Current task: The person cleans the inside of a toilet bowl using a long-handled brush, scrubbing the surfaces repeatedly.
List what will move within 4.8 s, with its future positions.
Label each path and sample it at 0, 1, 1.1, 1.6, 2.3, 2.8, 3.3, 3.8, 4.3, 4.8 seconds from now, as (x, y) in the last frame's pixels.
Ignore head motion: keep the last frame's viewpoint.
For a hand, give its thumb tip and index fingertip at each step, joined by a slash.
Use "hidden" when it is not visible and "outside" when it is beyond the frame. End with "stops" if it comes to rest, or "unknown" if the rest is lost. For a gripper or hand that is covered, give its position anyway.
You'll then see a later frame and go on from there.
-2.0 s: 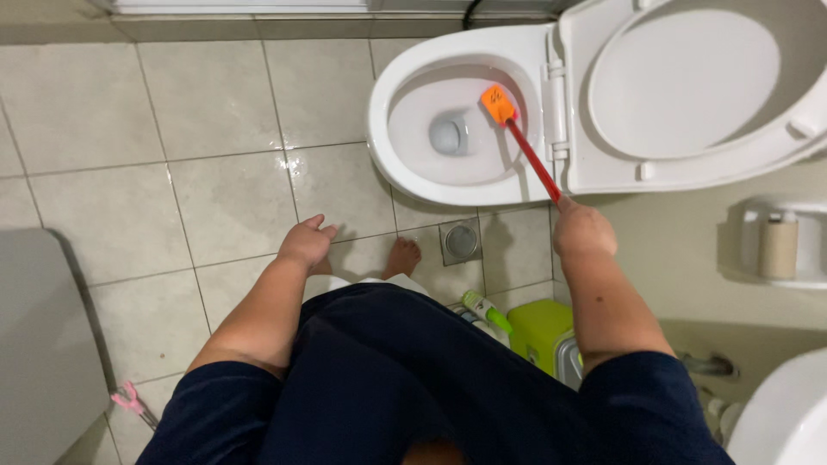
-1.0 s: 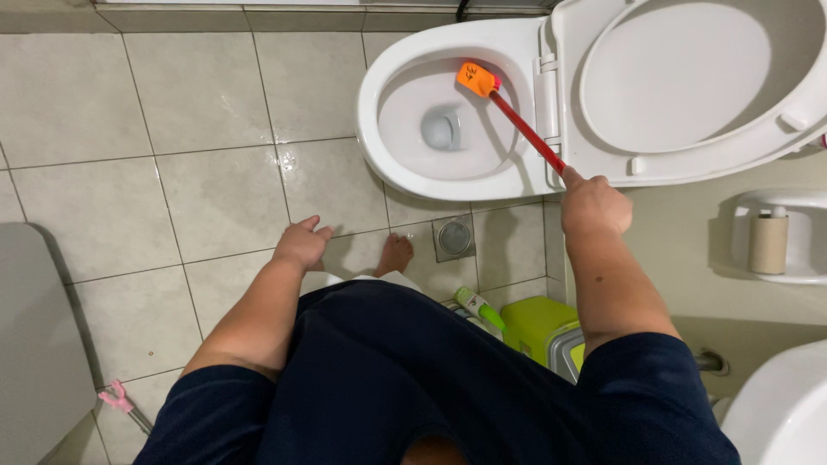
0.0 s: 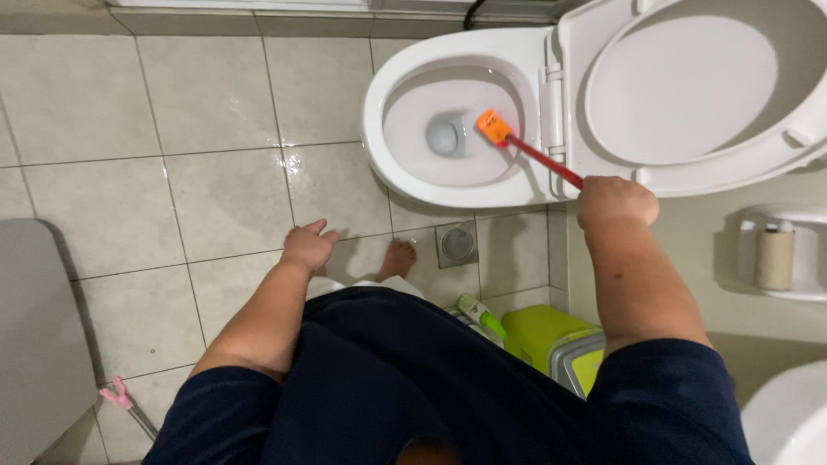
red-handled toilet brush with orange head: (543, 160) (476, 185) (495, 186) (559, 138) (547, 162) (551, 136) (499, 173) (540, 176) (474, 173) (461, 193)
left hand: (338, 233)/(323, 220) (407, 186)/(397, 158) (397, 189)/(385, 162) (383, 197)/(371, 172) (378, 201)/(366, 175) (371, 206)/(358, 182) (371, 198)/(360, 174) stops
right hand: (595, 203)/(593, 195) (533, 219)/(531, 208) (559, 215)/(558, 209) (588, 169)/(592, 162) (585, 185)/(588, 183) (589, 163)/(591, 155) (560, 188)/(557, 191) (587, 191)/(585, 195) (530, 194)/(531, 196) (506, 239)/(506, 226)

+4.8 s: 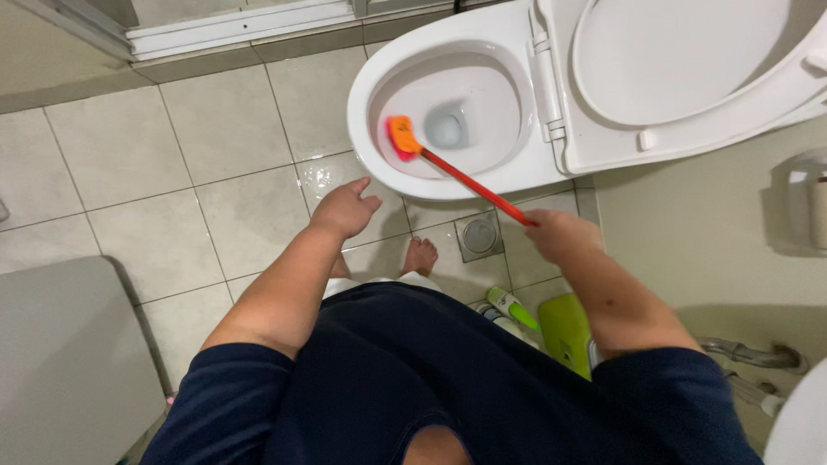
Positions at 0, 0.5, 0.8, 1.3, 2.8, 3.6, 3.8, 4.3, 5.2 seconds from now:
red-handled toilet brush with orange head: (472, 185) (465, 170) (422, 186) (457, 157) (457, 149) (476, 207) (478, 201) (497, 169) (507, 163)
left hand: (377, 199)/(365, 178) (374, 202)/(361, 180) (373, 200)/(361, 178) (354, 206)/(339, 184) (300, 200)/(294, 180) (314, 204)/(310, 183) (313, 203)/(309, 182) (304, 202)/(296, 184) (417, 194)/(406, 171)
right hand: (524, 227)/(523, 214) (494, 223)/(496, 211) (443, 260)/(447, 226) (452, 217)/(466, 197) (450, 215)/(463, 197) (455, 244)/(461, 242) (456, 241)/(462, 239) (487, 221)/(501, 210) (513, 228)/(518, 209)

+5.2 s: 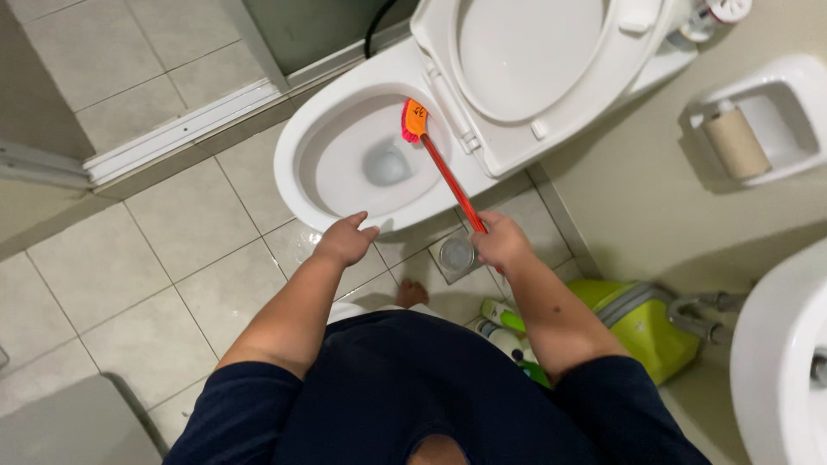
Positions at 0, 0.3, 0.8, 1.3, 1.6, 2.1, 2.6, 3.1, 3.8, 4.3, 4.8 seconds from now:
red-handled toilet brush with orange head: (450, 178) (435, 185) (413, 191) (412, 194) (412, 179) (423, 189) (421, 162) (433, 194) (431, 196) (407, 196) (391, 219)
left hand: (376, 229)/(364, 211) (366, 217)/(360, 198) (300, 227)/(297, 209) (304, 228)/(305, 209) (305, 234)/(306, 216) (303, 233)/(301, 215) (304, 231)/(304, 214) (303, 221)/(303, 205) (302, 221)/(303, 205) (293, 221)/(292, 204) (404, 248)/(397, 259)
right hand: (472, 235)/(475, 216) (458, 250)/(460, 231) (423, 246)/(430, 234) (426, 245)/(430, 234) (421, 228)/(429, 215) (440, 245)/(444, 232) (447, 220)/(450, 213) (455, 229)/(459, 223) (452, 221)/(460, 217) (434, 230)/(440, 227) (436, 238)/(437, 237)

